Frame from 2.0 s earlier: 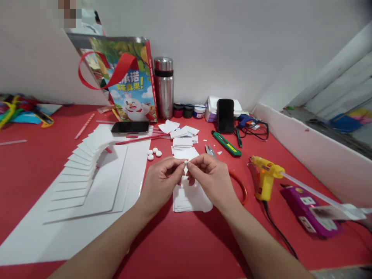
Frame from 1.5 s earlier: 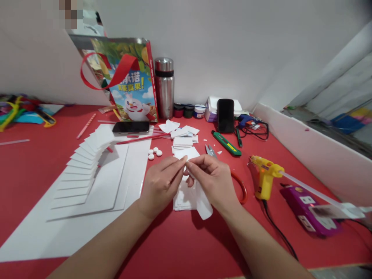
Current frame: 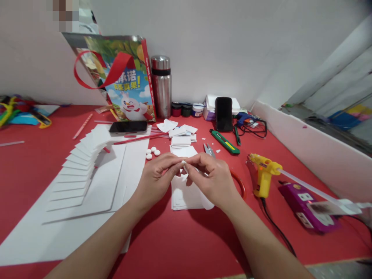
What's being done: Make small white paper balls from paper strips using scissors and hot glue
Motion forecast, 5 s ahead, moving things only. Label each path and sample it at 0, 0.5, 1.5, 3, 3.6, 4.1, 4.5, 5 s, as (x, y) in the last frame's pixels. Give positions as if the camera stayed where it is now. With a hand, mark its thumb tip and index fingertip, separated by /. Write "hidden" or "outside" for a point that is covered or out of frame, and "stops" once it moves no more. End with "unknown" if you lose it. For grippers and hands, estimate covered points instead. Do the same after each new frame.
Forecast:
white paper strip with rolled end: (196, 188) (195, 191) (200, 192) (188, 164) (188, 162) (187, 163) (188, 164) (186, 162)

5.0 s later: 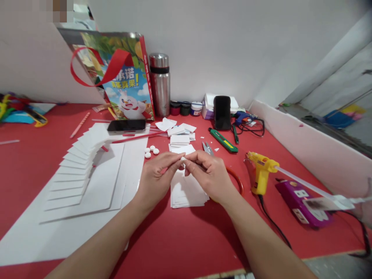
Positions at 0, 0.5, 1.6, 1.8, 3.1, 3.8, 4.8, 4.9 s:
white paper strip with rolled end: (185, 160) (184, 160) (184, 166) (184, 166) (193, 178) (196, 171) (184, 162) (184, 162)
left hand: (182, 163)/(190, 157) (183, 161)/(185, 162) (187, 168)/(180, 169) (186, 167)/(181, 168) (180, 167)/(186, 162) (182, 160)/(189, 157) (185, 164)/(191, 165) (185, 164)/(192, 165)

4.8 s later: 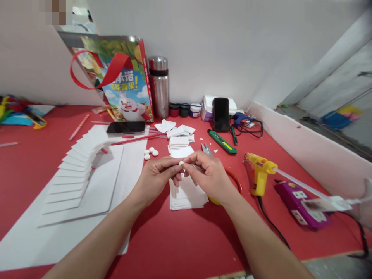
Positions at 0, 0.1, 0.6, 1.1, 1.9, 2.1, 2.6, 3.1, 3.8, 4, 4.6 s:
white paper strip with rolled end: (183, 164) (183, 164) (180, 161) (181, 160) (185, 168) (181, 161) (184, 161) (183, 161) (184, 162) (183, 163) (190, 174)
left hand: (184, 166)/(189, 167) (184, 166)/(190, 167) (180, 162)/(184, 159) (182, 161)/(183, 158) (182, 164)/(184, 160) (182, 163)/(184, 158) (181, 166)/(189, 157) (179, 163)/(187, 160) (180, 165)/(189, 159) (181, 166)/(188, 164) (176, 161)/(186, 158)
right hand: (183, 164)/(185, 166) (183, 164)/(187, 165) (182, 164)/(185, 168) (185, 164)/(186, 169) (181, 163)/(181, 174) (182, 163)/(186, 173) (185, 164)/(186, 173) (183, 164)/(183, 169) (185, 164)/(184, 172) (184, 166)/(184, 173) (190, 152)/(176, 167)

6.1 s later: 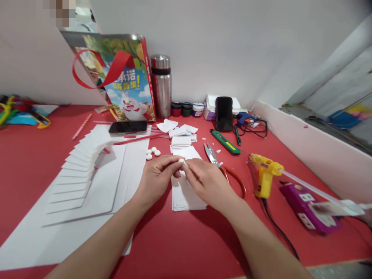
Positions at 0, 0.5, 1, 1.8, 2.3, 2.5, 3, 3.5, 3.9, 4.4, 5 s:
right hand: (184, 168)/(183, 175) (186, 158)/(182, 171) (188, 165)/(188, 175) (188, 168)/(189, 176) (190, 165)/(192, 176) (189, 167)/(190, 177) (190, 166)/(190, 177) (187, 159)/(183, 173) (187, 161)/(184, 171) (186, 163)/(182, 172) (188, 166)/(185, 173)

